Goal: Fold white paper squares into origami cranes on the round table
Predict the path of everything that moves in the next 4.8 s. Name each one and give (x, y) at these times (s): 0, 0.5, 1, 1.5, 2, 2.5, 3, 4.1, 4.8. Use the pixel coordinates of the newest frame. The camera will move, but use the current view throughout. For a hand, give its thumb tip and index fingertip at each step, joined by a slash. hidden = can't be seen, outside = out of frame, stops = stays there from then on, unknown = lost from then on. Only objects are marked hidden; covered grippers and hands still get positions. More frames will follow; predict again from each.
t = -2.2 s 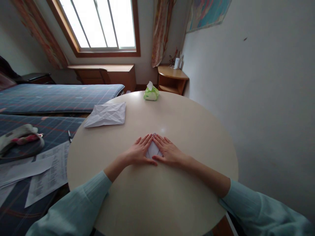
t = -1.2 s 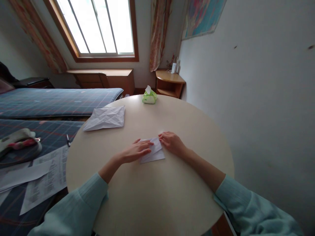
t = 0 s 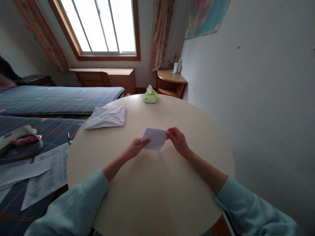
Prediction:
white folded origami paper: (154, 139) (156, 149) (155, 152) (155, 151) (155, 151) (156, 150) (154, 147) (155, 145) (154, 141)
left hand: (151, 141)/(153, 143) (150, 141)/(147, 129) (154, 152)/(156, 140) (152, 163)/(154, 140) (148, 148)/(154, 142) (154, 157)/(157, 155) (159, 157)/(161, 149) (157, 155)/(163, 146) (156, 149)/(162, 143)
right hand: (166, 133)/(166, 132) (160, 143)/(161, 138) (158, 151)/(152, 140) (162, 161)/(155, 142) (160, 152)/(155, 141) (165, 145)/(157, 140) (163, 145)/(160, 144) (163, 154)/(163, 132) (161, 156)/(160, 146)

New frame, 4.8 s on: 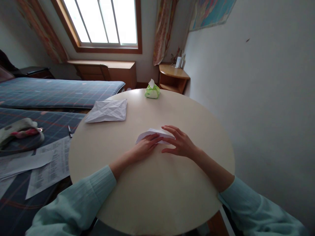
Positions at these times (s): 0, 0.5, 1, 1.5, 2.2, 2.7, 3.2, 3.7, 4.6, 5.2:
white folded origami paper: (156, 136) (159, 133) (159, 133) (162, 133) (162, 134) (161, 133) (159, 133) (158, 133) (159, 135) (163, 139)
left hand: (157, 144)/(164, 139) (155, 139)/(157, 140) (154, 139)/(156, 138) (156, 145)/(158, 140) (154, 142)/(158, 140) (159, 149)/(159, 146) (159, 151)/(155, 150) (160, 151)/(158, 148) (162, 154)/(163, 148) (159, 140)/(154, 133)
right hand: (163, 151)/(162, 141) (167, 137)/(166, 134) (168, 133)/(168, 134) (167, 132)/(170, 133) (168, 131)/(168, 133) (168, 131)/(164, 129) (161, 139)/(166, 124) (163, 135)/(169, 124) (166, 133)/(166, 134) (169, 131)/(166, 130)

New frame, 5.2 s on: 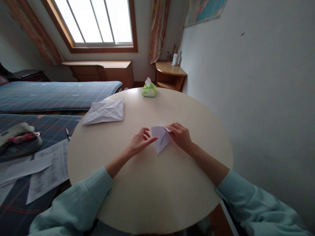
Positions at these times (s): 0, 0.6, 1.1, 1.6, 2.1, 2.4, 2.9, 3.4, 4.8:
white folded origami paper: (161, 138) (160, 133) (162, 132) (160, 133) (157, 140) (158, 140) (163, 141) (156, 137) (153, 133)
left hand: (157, 138)/(152, 132) (153, 136)/(154, 128) (152, 130)/(152, 129) (151, 132)/(151, 130) (151, 138)/(149, 143) (154, 140)/(151, 146) (151, 142)/(160, 141) (151, 141)/(152, 142) (152, 137)/(147, 137)
right hand: (167, 129)/(164, 128) (170, 127)/(168, 126) (176, 123)/(175, 123) (172, 130)/(169, 129) (161, 138)/(158, 129) (163, 136)/(159, 127) (162, 140)/(157, 129) (159, 139)/(159, 140) (160, 142)/(159, 144)

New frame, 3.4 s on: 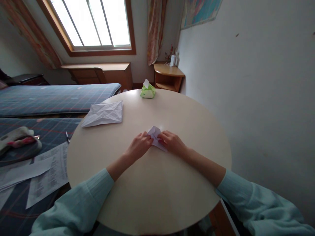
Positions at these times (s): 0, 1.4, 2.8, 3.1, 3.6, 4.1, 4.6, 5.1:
white folded origami paper: (155, 138) (152, 134) (152, 134) (152, 133) (153, 136) (153, 137) (154, 146) (155, 146)
left hand: (151, 142)/(152, 143) (151, 138)/(147, 138) (151, 138)/(151, 136) (149, 137)/(151, 137) (149, 136)/(151, 136) (149, 137)/(151, 139) (149, 139)/(152, 139) (144, 148)/(153, 147)

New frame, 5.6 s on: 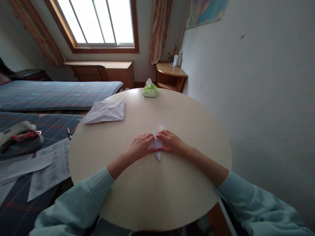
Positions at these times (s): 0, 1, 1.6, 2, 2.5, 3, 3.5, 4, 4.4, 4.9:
white folded origami paper: (157, 145) (156, 145) (157, 143) (158, 143) (156, 143) (153, 140) (157, 140) (160, 141) (158, 140) (156, 141)
left hand: (158, 150)/(156, 140) (150, 145)/(155, 140) (150, 136)/(151, 131) (155, 143)/(156, 137) (156, 143)/(157, 136) (151, 138)/(153, 141) (152, 132)/(155, 131) (155, 146)/(158, 136) (153, 135)/(154, 139) (152, 136)/(150, 126)
right hand: (157, 150)/(156, 140) (163, 143)/(161, 140) (161, 136)/(161, 134) (161, 138)/(158, 132) (161, 136)/(160, 128) (165, 131)/(164, 126) (161, 135)/(159, 129) (162, 135)/(163, 134) (165, 131)/(162, 135) (160, 137)/(161, 133)

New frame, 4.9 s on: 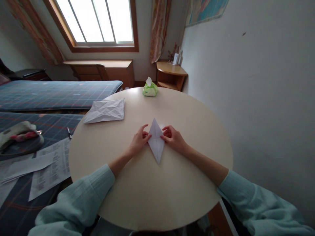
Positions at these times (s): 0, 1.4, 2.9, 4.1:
white folded origami paper: (157, 140) (159, 140) (159, 147) (158, 145)
left hand: (152, 135)/(150, 125) (154, 136)/(151, 125) (153, 141)/(155, 142) (157, 150)/(156, 150)
right hand: (161, 136)/(161, 132) (162, 134)/(163, 125) (160, 142)/(160, 141) (160, 152)/(160, 152)

